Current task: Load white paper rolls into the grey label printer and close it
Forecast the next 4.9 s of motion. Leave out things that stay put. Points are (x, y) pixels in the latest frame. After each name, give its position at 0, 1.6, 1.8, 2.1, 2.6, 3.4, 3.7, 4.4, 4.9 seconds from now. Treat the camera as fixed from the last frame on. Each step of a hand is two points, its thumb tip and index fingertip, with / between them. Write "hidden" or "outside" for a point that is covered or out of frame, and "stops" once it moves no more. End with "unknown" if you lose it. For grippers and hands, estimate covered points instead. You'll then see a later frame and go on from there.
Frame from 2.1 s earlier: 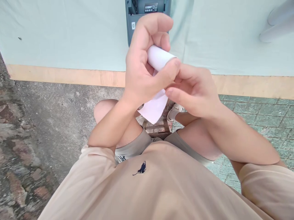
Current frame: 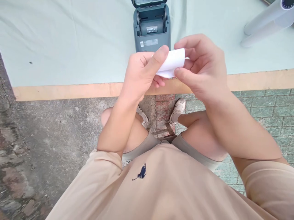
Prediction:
grey label printer: (152, 28) (167, 25) (169, 46) (172, 52) (178, 55) (188, 59) (190, 60) (186, 62) (186, 64)
white paper roll with small core: (171, 62) (182, 46) (188, 42) (193, 42) (192, 50) (192, 53) (190, 59) (186, 56) (184, 58)
left hand: (164, 45)/(168, 73) (155, 1)/outside (155, 6)/(167, 12) outside/(182, 17) unknown
right hand: (172, 73)/(174, 53) (183, 54)/(184, 34) (190, 52)/(192, 29) (197, 49)/(197, 34) (196, 56)/(196, 44) (197, 57)/(192, 47) (201, 60)/(193, 61) (193, 58)/(189, 60) (190, 63)/(191, 68)

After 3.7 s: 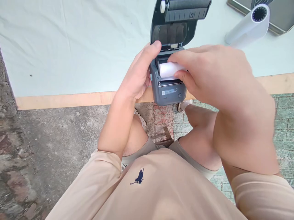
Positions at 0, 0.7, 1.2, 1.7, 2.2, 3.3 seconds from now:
grey label printer: (169, 72) (167, 74) (168, 75) (165, 72) (172, 72) (167, 62)
white paper roll with small core: (172, 70) (167, 67) (167, 69) (167, 66) (175, 70) (170, 72)
left hand: (160, 42)/(171, 52) (162, 66)/(166, 58) (164, 64)/(166, 62) (165, 67)/(167, 56) (175, 71)/(179, 49) (164, 51)/(158, 47)
right hand: (181, 72)/(176, 71) (173, 70)/(172, 71) (173, 73)/(176, 78) (178, 95)/(180, 97) unknown

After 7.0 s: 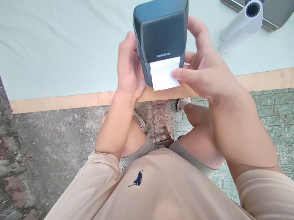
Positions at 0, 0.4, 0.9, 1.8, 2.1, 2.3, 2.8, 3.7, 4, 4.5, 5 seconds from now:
grey label printer: (162, 43) (167, 43) (174, 52) (175, 58) (173, 55) (155, 42) (148, 39) (161, 43) (163, 51) (164, 49) (170, 54)
white paper roll with small core: (164, 72) (168, 69) (181, 47) (182, 56) (184, 51) (245, 12) (200, 43) stops
white paper roll with wide black core: (242, 23) (242, 23) (242, 23) (242, 23) (242, 23) (242, 23) (242, 23) outside (177, 42) (171, 46) (174, 54)
right hand: (173, 77)/(182, 21) (175, 69)/(183, 28) outside/(228, 21) (182, 62)/(177, 51) (189, 62)/(179, 39) (216, 38)/(221, 7) (228, 40)/outside (196, 32)/outside (178, 52)/(174, 33) (176, 51)/(177, 37) (175, 50)/(172, 49)

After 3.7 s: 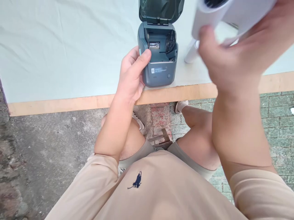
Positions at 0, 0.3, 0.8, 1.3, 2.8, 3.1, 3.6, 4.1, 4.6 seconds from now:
grey label printer: (158, 51) (160, 58) (161, 56) (166, 61) (170, 63) (170, 65) (172, 67) (168, 66) (169, 66)
white paper roll with wide black core: (215, 13) (173, 49) (168, 54) (170, 60) (173, 59) (175, 64) (177, 67) (186, 60) (172, 66)
left hand: (152, 51)/(155, 49) (159, 58)/(161, 51) (154, 53)/(160, 57) (160, 60)/(167, 54) (165, 68)/(170, 60) (165, 70)/(170, 60) (166, 70)/(171, 66) (162, 68)/(166, 63) (165, 66)/(167, 63)
right hand: (190, 43)/(203, 3) (174, 59)/(170, 42) (172, 58)/(173, 45) (172, 57)/(168, 55) (181, 55)/(181, 50) (174, 68)/(174, 57) (182, 69)/(172, 56) (180, 66)/(177, 57) (172, 68)/(173, 60)

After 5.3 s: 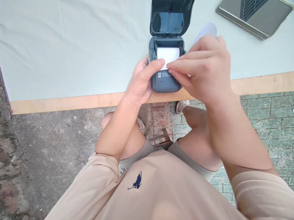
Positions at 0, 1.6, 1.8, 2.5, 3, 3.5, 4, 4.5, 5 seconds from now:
grey label printer: (166, 60) (169, 50) (166, 51) (174, 61) (164, 60) (157, 48) (159, 47) (156, 51) (154, 52)
white paper roll with small core: (205, 34) (205, 34) (205, 34) (205, 34) (205, 34) (205, 34) (205, 34) (196, 43) (196, 40)
white paper roll with wide black core: (168, 57) (169, 75) (164, 74) (176, 66) (234, 16) (255, 27) (237, 42) stops
left hand: (164, 56)/(166, 58) (146, 47)/(161, 52) (145, 46)/(159, 54) (164, 56)/(173, 56) (151, 49)/(168, 53) (138, 36)/(156, 37) (142, 36)/(160, 38) (140, 41)/(158, 41) (138, 42)/(157, 41)
right hand: (171, 66)/(172, 72) (180, 62)/(185, 8) (182, 56)/(190, 12) (181, 66)/(179, 50) (244, 23)/(231, 16) (233, 41)/(245, 28) (210, 46)/(236, 36) (193, 55)/(206, 30) (192, 53)/(201, 14)

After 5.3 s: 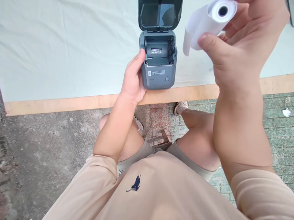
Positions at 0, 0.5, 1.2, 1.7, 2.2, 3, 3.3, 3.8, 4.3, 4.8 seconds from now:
grey label printer: (158, 56) (162, 59) (163, 60) (162, 61) (162, 61) (159, 60) (163, 60) (164, 62) (165, 61) (167, 64)
white paper roll with small core: (211, 22) (180, 48) (166, 62) (165, 59) (163, 57) (160, 59) (164, 64) (167, 78) (164, 78) (171, 63)
left hand: (146, 46)/(161, 46) (153, 50)/(162, 60) (151, 52)/(160, 60) (152, 54)/(157, 60) (151, 52)/(158, 61) (157, 66)/(156, 58) (164, 75)/(160, 56) (166, 79)/(162, 56) (149, 55)/(159, 53) (159, 63)/(163, 55)
right hand: (203, 37)/(217, 7) (176, 58)/(183, 32) (177, 57)/(179, 62) (172, 59)/(177, 62) (180, 67)/(165, 63) (161, 80)/(163, 82) (185, 55)/(190, 31) (169, 62)/(173, 33) (168, 74)/(175, 33) (174, 58)/(172, 51)

